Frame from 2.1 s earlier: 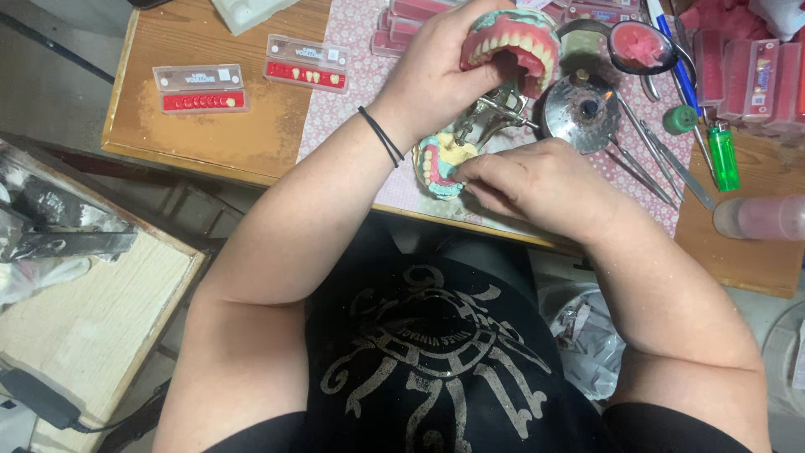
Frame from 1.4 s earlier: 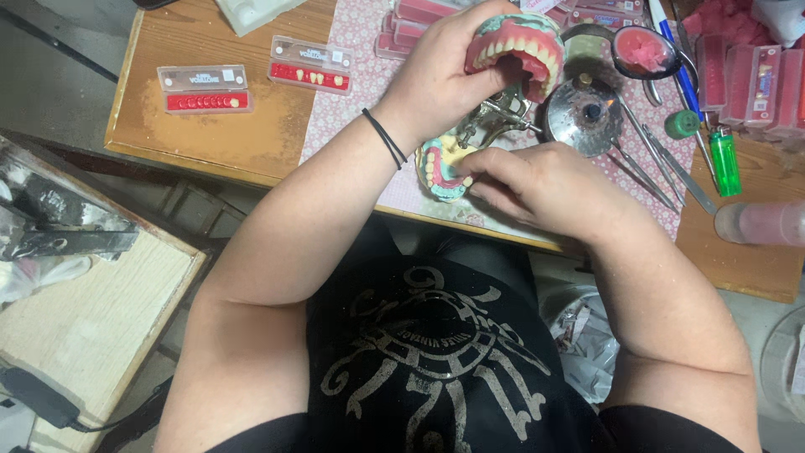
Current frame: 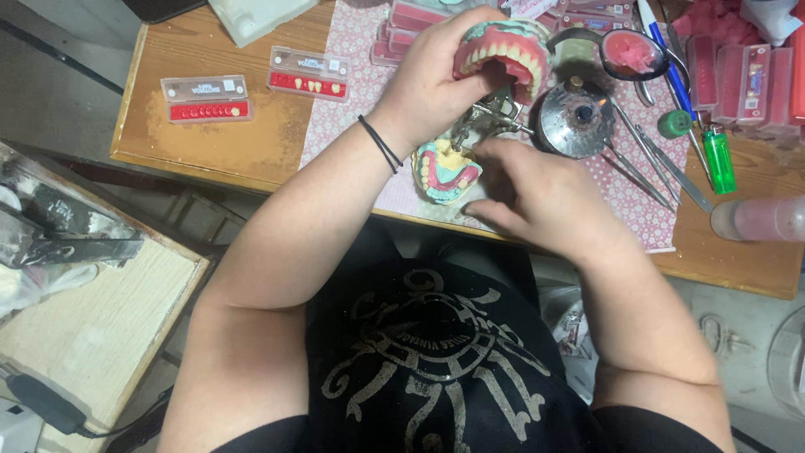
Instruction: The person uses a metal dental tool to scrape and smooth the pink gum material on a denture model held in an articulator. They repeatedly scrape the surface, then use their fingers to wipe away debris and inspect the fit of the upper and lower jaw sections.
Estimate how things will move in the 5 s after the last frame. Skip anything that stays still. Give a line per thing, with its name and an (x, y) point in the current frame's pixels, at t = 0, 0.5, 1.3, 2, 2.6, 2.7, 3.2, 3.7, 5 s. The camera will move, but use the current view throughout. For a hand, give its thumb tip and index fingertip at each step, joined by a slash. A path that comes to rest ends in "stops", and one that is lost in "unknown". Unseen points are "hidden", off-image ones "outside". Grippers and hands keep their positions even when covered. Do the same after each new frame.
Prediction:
denture model in metal articulator: (482, 111) (483, 114) (502, 157) (498, 160) (496, 174) (495, 177) (491, 168) (485, 167) (478, 166)
thin double-ended metal dental spatula: (645, 148) (645, 148) (645, 148) (645, 148) (645, 148) (645, 148) (645, 148) (656, 156) (556, 261)
left hand: (519, 71)/(512, 27) (509, 64)/(502, 22) (482, 154)/(517, 99) (502, 215)/(512, 109) (494, 228)/(501, 120) (490, 241)/(500, 110) (480, 226)/(490, 121) (469, 217)/(485, 117) (465, 216)/(480, 116)
right hand: (472, 211)/(482, 152) (470, 224)/(489, 160) (497, 223)/(511, 172) (502, 231)/(516, 166) (476, 246)/(521, 175) (477, 247)/(523, 176) (632, 168)/(638, 169) (674, 180)/(676, 153) (521, 231)/(542, 232)

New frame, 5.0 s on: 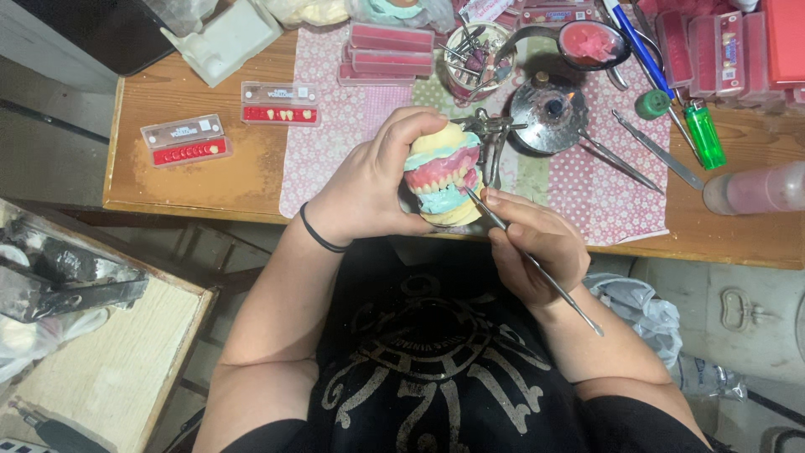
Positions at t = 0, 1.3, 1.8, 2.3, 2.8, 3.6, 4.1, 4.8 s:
thin double-ended metal dental spatula: (533, 260) (514, 259) (514, 260) (515, 261) (555, 242) (629, 136) stops
pointed metal wax carver: (623, 165) (623, 165) (623, 165) (623, 165) (623, 165) (619, 158) (652, 137) (646, 132)
left hand: (444, 223)/(442, 125) (450, 227)/(442, 126) (450, 227)/(442, 126) (454, 229)/(444, 125) (440, 226)/(447, 123) (446, 233)/(446, 126) (451, 228)/(419, 119) (457, 224)/(418, 119)
right hand: (497, 233)/(514, 233) (487, 239)/(501, 236) (485, 237)/(503, 237) (486, 237)/(505, 236) (539, 236)/(552, 228) (609, 166)/(626, 170) (621, 144)/(634, 130) (657, 126)/(625, 115)

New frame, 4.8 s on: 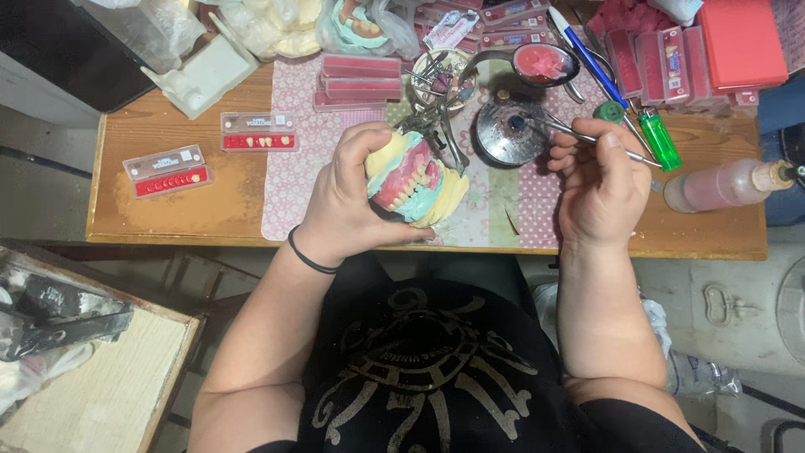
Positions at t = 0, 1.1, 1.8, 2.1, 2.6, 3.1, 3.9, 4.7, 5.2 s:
pointed metal wax carver: (594, 140) (590, 125) (495, 189) (502, 190) (621, 105) (594, 126) (495, 202) (554, 194) (611, 105)
right hand: (607, 134)/(579, 125) (614, 122)/(600, 119) (518, 189)/(505, 183) (520, 193)/(514, 185) (643, 94)/(620, 96) (629, 120)/(610, 122) (515, 209)/(507, 196) (553, 194)/(552, 199) (633, 95)/(616, 95)

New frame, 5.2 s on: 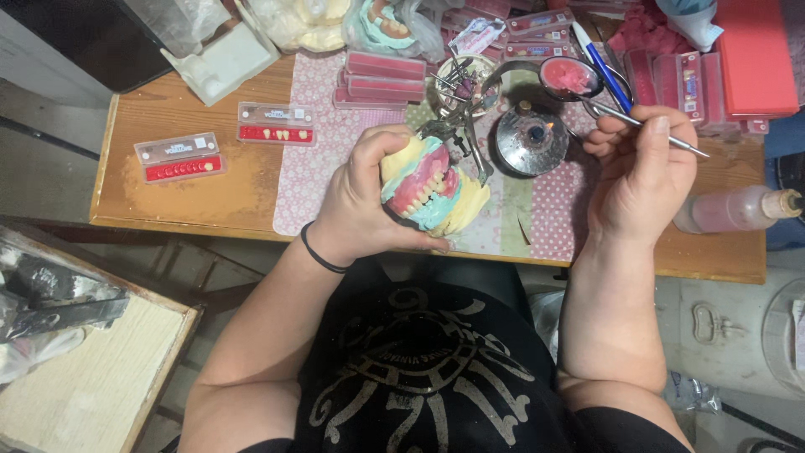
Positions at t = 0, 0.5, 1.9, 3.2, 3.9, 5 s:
pointed metal wax carver: (639, 125) (547, 200) (639, 127) (530, 219) (534, 228) (546, 222)
right hand: (660, 117)/(641, 115) (578, 206)/(558, 197) (662, 122)/(640, 116) (549, 230)/(535, 217) (550, 240)/(538, 228) (556, 232)/(544, 218)

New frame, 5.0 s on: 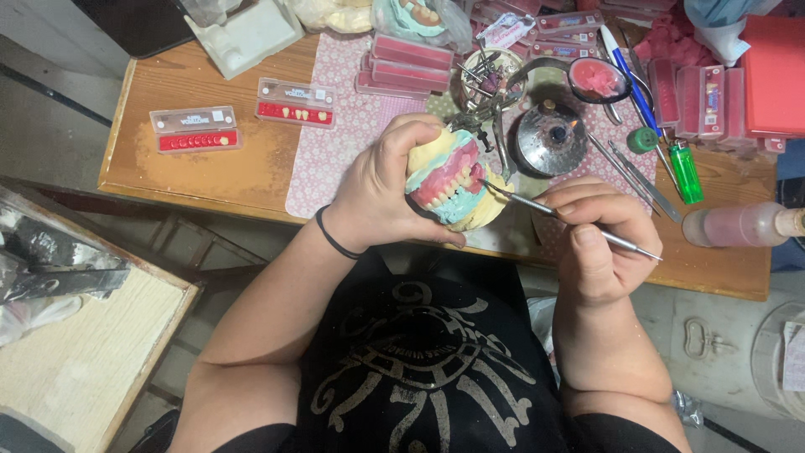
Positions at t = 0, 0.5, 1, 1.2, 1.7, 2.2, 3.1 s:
pointed metal wax carver: (570, 220) (574, 219) (571, 226) (656, 195) (691, 151) (537, 187) (529, 183)
left hand: (462, 247)/(432, 133) (462, 246)/(432, 132) (461, 246)/(433, 131) (461, 246)/(433, 133) (463, 243)/(434, 133) (466, 232)/(432, 128) (466, 223)/(454, 123)
right hand: (580, 231)/(567, 217) (582, 225)/(567, 213) (578, 231)/(563, 218) (654, 178)/(642, 176) (698, 141)/(691, 141) (487, 227)/(517, 199) (450, 228)/(514, 216)

